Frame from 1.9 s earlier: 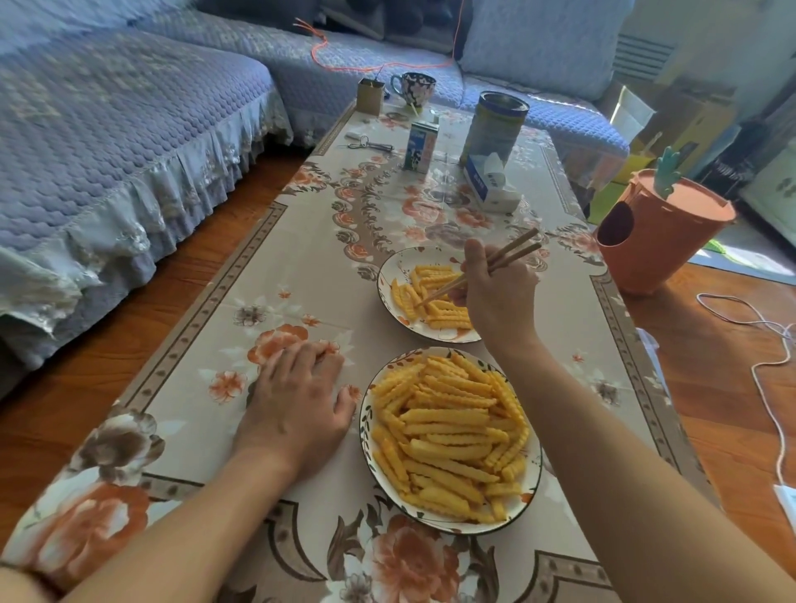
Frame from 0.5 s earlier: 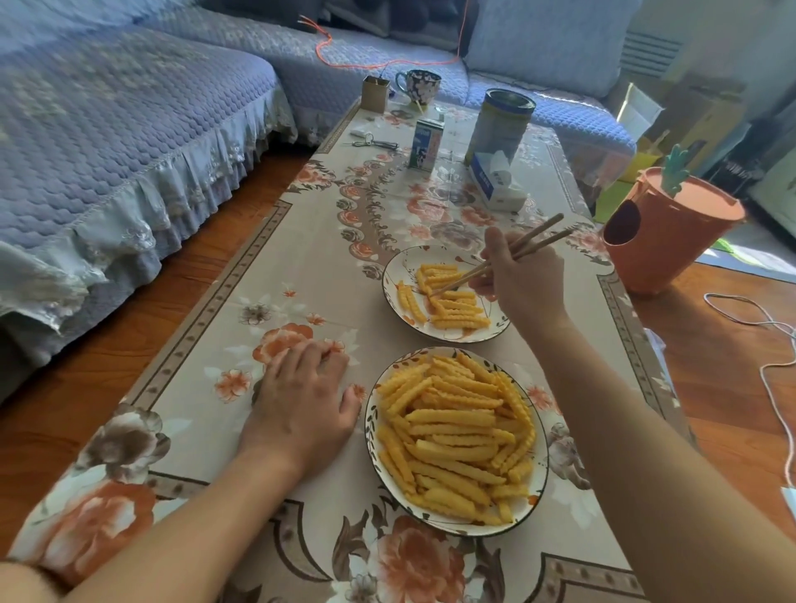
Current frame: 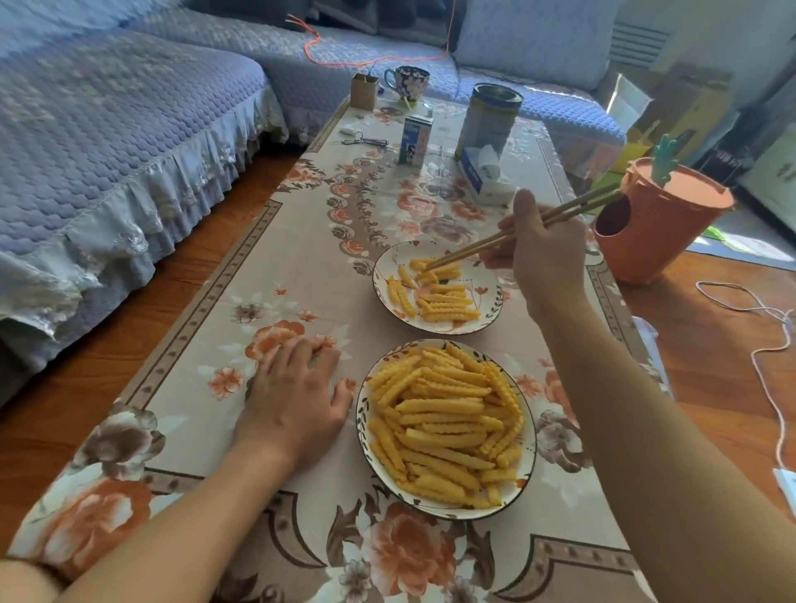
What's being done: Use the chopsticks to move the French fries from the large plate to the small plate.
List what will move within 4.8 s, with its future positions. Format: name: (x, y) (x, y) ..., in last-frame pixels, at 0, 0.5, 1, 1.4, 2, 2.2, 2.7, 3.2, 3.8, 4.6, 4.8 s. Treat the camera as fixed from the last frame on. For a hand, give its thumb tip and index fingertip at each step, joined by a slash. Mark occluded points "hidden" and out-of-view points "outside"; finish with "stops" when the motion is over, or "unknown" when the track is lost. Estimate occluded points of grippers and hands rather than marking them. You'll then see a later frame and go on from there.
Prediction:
pair of wooden chopsticks: (522, 229) (487, 331) (537, 258) (487, 261) (496, 376) (523, 376) (535, 285) (533, 283) (582, 296) (528, 268) (541, 263)
right hand: (521, 193)/(501, 227) (465, 285)/(461, 335) (525, 226)/(513, 251) (478, 230)/(469, 260) (466, 331)/(458, 377) (487, 331)/(479, 370) (524, 255)/(511, 279) (518, 256)/(508, 277) (579, 251)/(555, 292) (515, 242)/(505, 262) (537, 231)/(522, 262)

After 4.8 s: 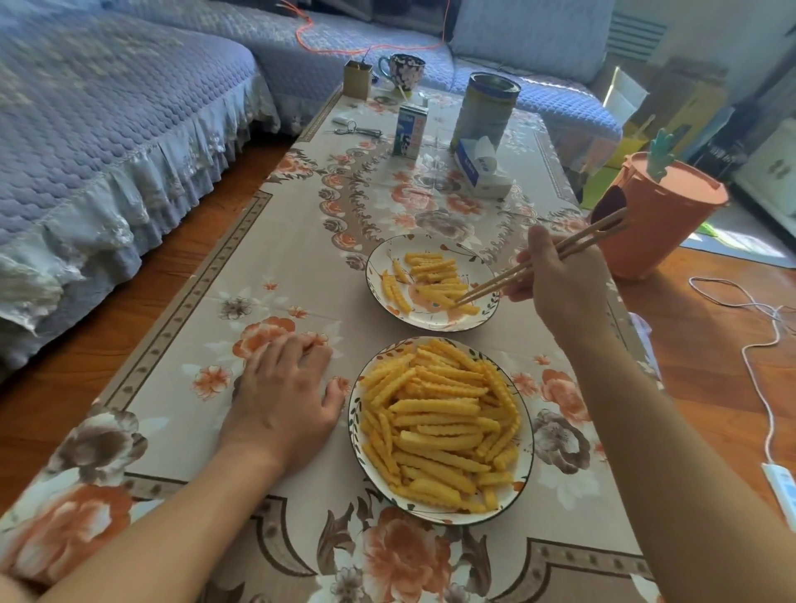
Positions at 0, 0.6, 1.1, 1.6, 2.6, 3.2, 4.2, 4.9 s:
pair of wooden chopsticks: (540, 259) (608, 269) (525, 265) (583, 290) (533, 265) (599, 316) (537, 259) (651, 380)
crinkle-cut French fry: hidden hidden hidden (447, 287) (449, 303) (453, 365) (449, 371) hidden
right hand: (536, 225)/(520, 257) (597, 226)/(575, 262) (519, 237)/(505, 259) (582, 242)/(552, 286) (526, 233)/(512, 261) (586, 265)/(557, 309) (534, 226)/(517, 255) (657, 330)/(620, 368)

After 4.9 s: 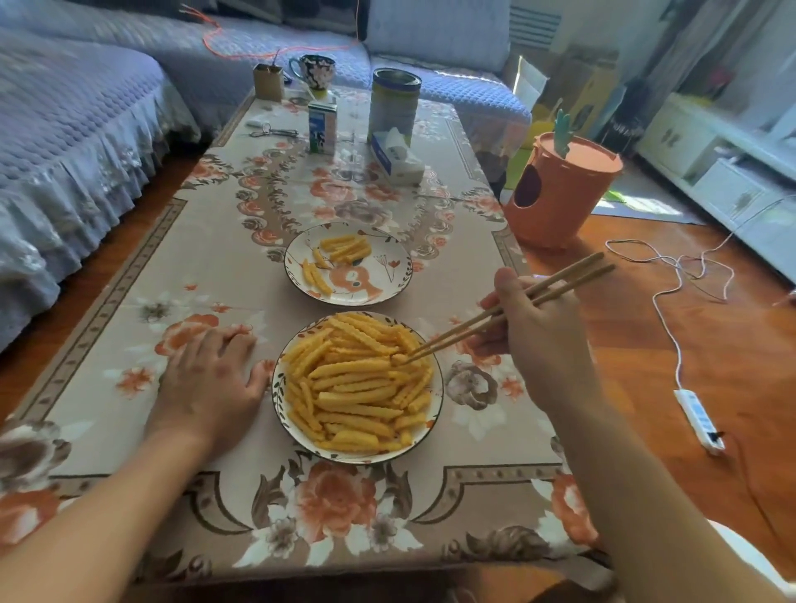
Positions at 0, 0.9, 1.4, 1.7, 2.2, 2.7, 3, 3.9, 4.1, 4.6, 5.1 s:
pair of wooden chopsticks: (507, 310) (371, 238) (491, 283) (505, 298) (452, 261) (429, 236) (412, 232) (524, 309) (543, 302) (421, 238) (386, 224)
short crinkle-cut French fry: (321, 259) (321, 259) (321, 259) (321, 259) (321, 259) (321, 259) (321, 259) (321, 259) (321, 259) (321, 259) (344, 277)
crinkle-cut French fry: (320, 281) (328, 284) (355, 322) (358, 350) hidden hidden hidden hidden hidden hidden hidden
right hand: (505, 268)/(486, 305) (361, 209)/(353, 241) (493, 243)/(462, 279) (502, 261)/(481, 289) (442, 238)/(426, 253) (423, 212)/(412, 232) (406, 211)/(398, 232) (521, 267)/(497, 305) (532, 262)/(511, 296) (413, 214)/(402, 235) (376, 197)/(369, 231)

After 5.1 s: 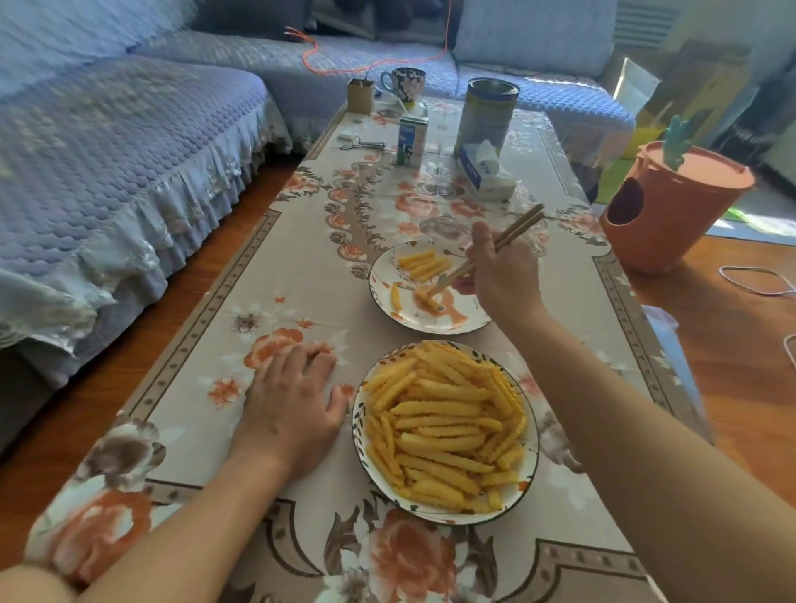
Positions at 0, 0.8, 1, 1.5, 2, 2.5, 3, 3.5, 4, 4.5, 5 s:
pair of wooden chopsticks: (486, 251) (685, 412) (710, 384) (443, 259) (525, 295) (494, 241) (478, 238) (496, 243) (556, 237) (585, 283) (490, 241)
crinkle-cut French fry: hidden (436, 272) (436, 272) (436, 272) (436, 272) (436, 272) (429, 270) (434, 290) (444, 321) (457, 382) hidden
short crinkle-cut French fry: (396, 298) (396, 298) (396, 298) (400, 296) (392, 366) hidden hidden hidden hidden hidden hidden
right hand: (477, 221)/(466, 257) (690, 367)/(644, 396) (718, 338)/(671, 361) (431, 227)/(425, 271) (505, 250)/(486, 300) (459, 211)/(457, 254) (474, 211)/(465, 234) (488, 216)/(482, 241) (537, 198)/(523, 243) (552, 244)/(542, 284) (480, 220)/(472, 237)

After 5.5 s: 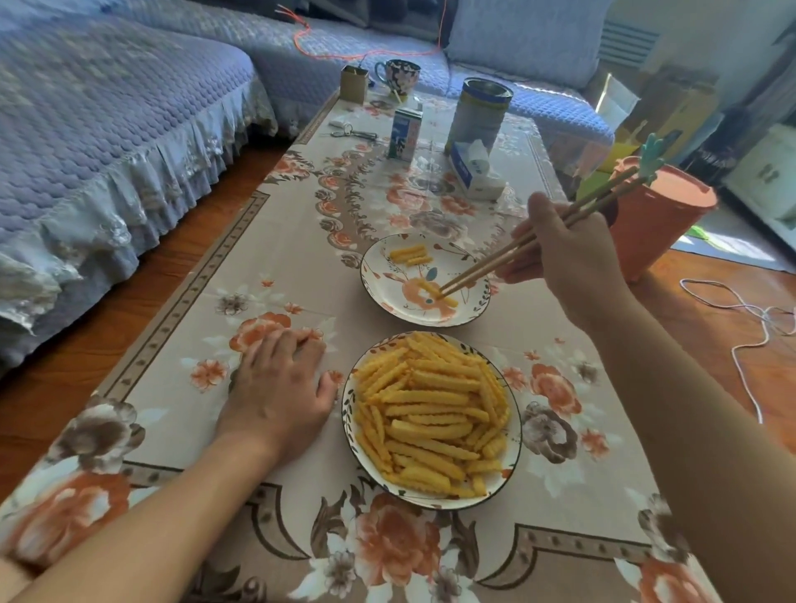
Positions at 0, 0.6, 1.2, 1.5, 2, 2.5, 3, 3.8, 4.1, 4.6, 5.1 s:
pair of wooden chopsticks: (539, 235) (461, 278) (466, 220) (485, 227) (619, 374) (664, 335) (467, 228) (585, 266) (631, 370) (619, 271) (486, 228)
crinkle-cut French fry: (405, 250) (405, 250) (405, 250) (405, 250) (405, 250) (405, 250) (405, 250) (405, 250) (405, 250) (405, 250) (419, 268)
crinkle-cut French fry: (409, 256) (409, 256) (409, 256) (409, 256) (409, 256) (409, 256) (412, 261) (450, 333) (488, 461) (490, 468) (490, 468)
short crinkle-cut French fry: (419, 261) (416, 260) (414, 259) (429, 283) (483, 449) hidden hidden hidden hidden hidden hidden
crinkle-cut French fry: (437, 293) (394, 373) hidden hidden hidden hidden hidden hidden hidden hidden hidden
right hand: (532, 198)/(513, 238) (426, 248)/(433, 289) (460, 193)/(454, 216) (477, 198)/(470, 230) (623, 317)/(592, 367) (659, 298)/(628, 315) (464, 205)/(456, 224) (585, 219)/(559, 265) (613, 318)/(600, 367) (607, 238)/(584, 264) (484, 204)/(472, 229)

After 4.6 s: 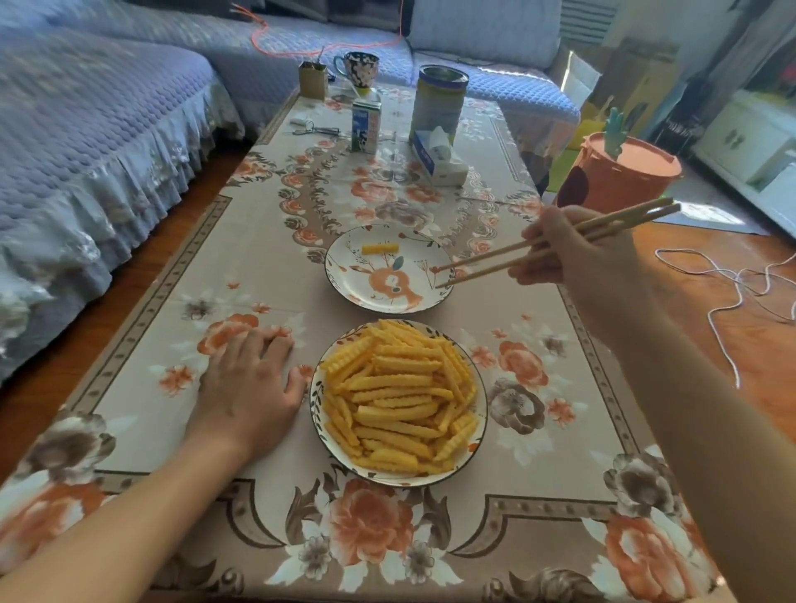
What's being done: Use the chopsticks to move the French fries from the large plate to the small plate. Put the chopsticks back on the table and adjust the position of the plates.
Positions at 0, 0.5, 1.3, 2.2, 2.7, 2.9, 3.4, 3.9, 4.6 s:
pair of wooden chopsticks: (556, 241) (440, 212) (586, 379) (621, 344) (595, 333) (566, 318) (459, 345) (531, 407) (398, 435)
large plate with leaf-patterned rim: (398, 402) (398, 402) (398, 402) (398, 402) (378, 404) (286, 407) (257, 347) (317, 294) (317, 299)
small plate with deer picture: (389, 269) (389, 269) (389, 269) (389, 269) (389, 269) (389, 269) (407, 271) (462, 304) (466, 311)
crinkle-cut French fry: (379, 249) (385, 257) (445, 435) hidden hidden hidden hidden hidden hidden
left hand: (297, 369)/(287, 348) (296, 368)/(289, 346) (294, 367)/(286, 343) (281, 412)/(295, 410) (300, 405)/(320, 417) (201, 408)/(225, 417) (184, 361)/(204, 362) (262, 299)/(277, 306) (232, 419)/(236, 391)
right hand: (542, 211)/(524, 237) (435, 189)/(427, 214) (589, 330)/(559, 369) (647, 316)/(600, 332) (631, 316)/(578, 321) (609, 282)/(591, 290) (462, 308)/(446, 305) (513, 355)/(496, 362) (414, 464)/(395, 450)

